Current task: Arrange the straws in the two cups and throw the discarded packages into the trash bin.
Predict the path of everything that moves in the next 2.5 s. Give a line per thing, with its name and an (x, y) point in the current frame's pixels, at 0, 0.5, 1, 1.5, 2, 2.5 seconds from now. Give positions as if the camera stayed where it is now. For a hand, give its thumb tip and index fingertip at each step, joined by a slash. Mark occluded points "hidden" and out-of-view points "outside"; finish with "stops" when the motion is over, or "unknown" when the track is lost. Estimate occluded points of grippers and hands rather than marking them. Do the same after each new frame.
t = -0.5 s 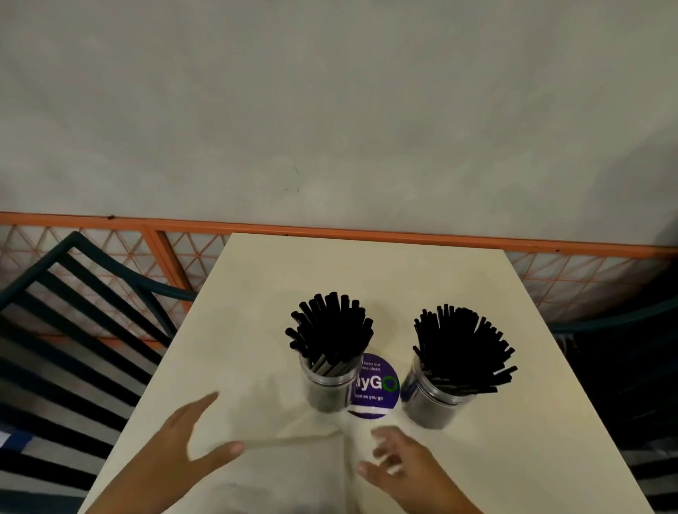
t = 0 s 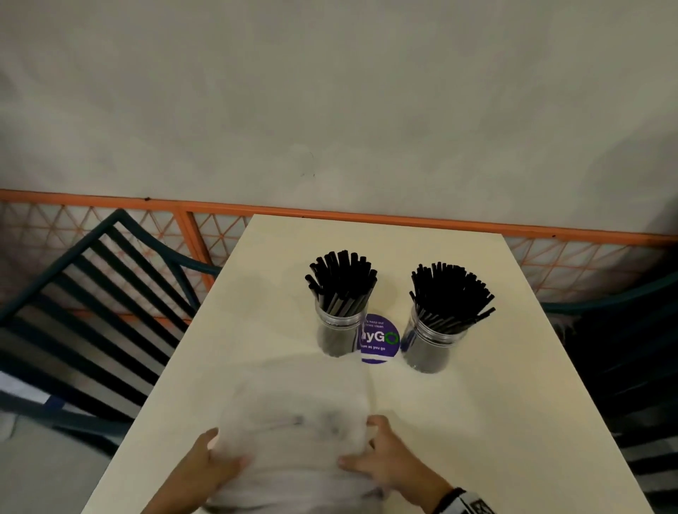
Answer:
translucent plastic packaging: (297, 437) (329, 487) (342, 489) (340, 478) (331, 483) (337, 480)
left hand: (258, 466)/(225, 438) outside/(265, 506) (218, 499)/(211, 482) (316, 508)/(336, 485) outside (326, 482)/(319, 444)
right hand: (331, 466)/(360, 428) (408, 466)/(385, 475) (416, 497)/(397, 488) (430, 491)/(435, 473) (348, 491)/(346, 480) (343, 500)/(377, 473)

